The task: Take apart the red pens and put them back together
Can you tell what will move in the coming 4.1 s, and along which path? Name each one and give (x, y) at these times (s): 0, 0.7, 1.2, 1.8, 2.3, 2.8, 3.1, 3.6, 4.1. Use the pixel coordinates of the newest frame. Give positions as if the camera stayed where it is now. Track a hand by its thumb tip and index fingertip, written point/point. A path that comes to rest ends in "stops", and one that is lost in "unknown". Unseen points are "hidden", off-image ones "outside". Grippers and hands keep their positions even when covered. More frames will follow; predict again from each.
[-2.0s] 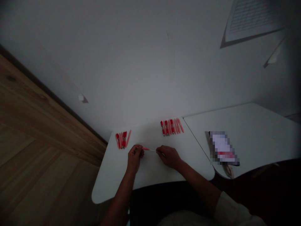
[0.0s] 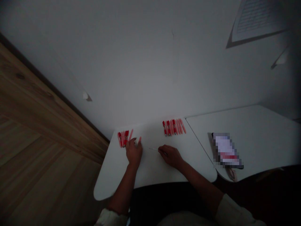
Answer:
thin white ink refill: (154, 149) (154, 147) (155, 146) (155, 146) (156, 145) (156, 149) (144, 143) (150, 142) (147, 139)
small metal pen spring: hidden (150, 147) hidden hidden (146, 142) stops
left hand: (140, 141)/(136, 138) (150, 147)/(150, 147) (143, 141)/(143, 140) (144, 141)/(142, 139) (149, 144)/(147, 142) (152, 147)/(152, 149) (141, 145)/(140, 146) (148, 147)/(148, 147) (148, 145)/(148, 146)

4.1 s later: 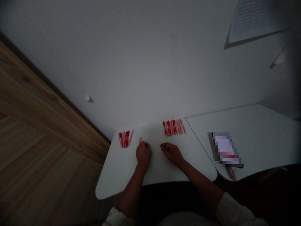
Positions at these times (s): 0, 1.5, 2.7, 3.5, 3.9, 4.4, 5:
small red pen clicker: hidden hidden (159, 150) (157, 150) (158, 150) (158, 150) (154, 143)
left hand: (149, 145)/(148, 146) (158, 151)/(158, 148) (159, 152)/(159, 149) (158, 151)/(157, 150) (157, 151)/(157, 149) (158, 151)/(159, 150) (154, 143)/(155, 143)
right hand: (162, 147)/(160, 147) (166, 142)/(166, 139) (164, 143)/(165, 143) (166, 143)/(165, 142) (165, 143)/(165, 141) (161, 150)/(158, 149) (163, 148)/(161, 149)

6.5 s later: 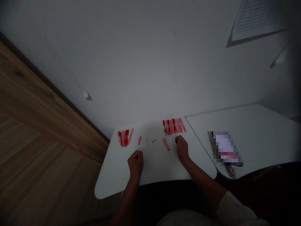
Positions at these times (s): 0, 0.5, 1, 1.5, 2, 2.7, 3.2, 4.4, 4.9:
small red pen clicker: (154, 141) (154, 141) (154, 140) (152, 147) (155, 148) (156, 150) (153, 149) (153, 149) (157, 150)
left hand: (140, 152)/(140, 160) (151, 142)/(150, 142) (153, 141)/(152, 141) (150, 149)/(150, 148) (153, 151)/(154, 149) (155, 152)/(156, 150) (152, 151)/(153, 149) (152, 151)/(153, 149) (155, 153)/(157, 152)
right hand: (179, 140)/(176, 142) (177, 140)/(175, 142) (173, 141)/(170, 142) (162, 148)/(161, 148) (161, 148)/(159, 147) (160, 150)/(158, 150) (164, 144)/(164, 141) (165, 142)/(167, 135) (165, 142)/(167, 136)

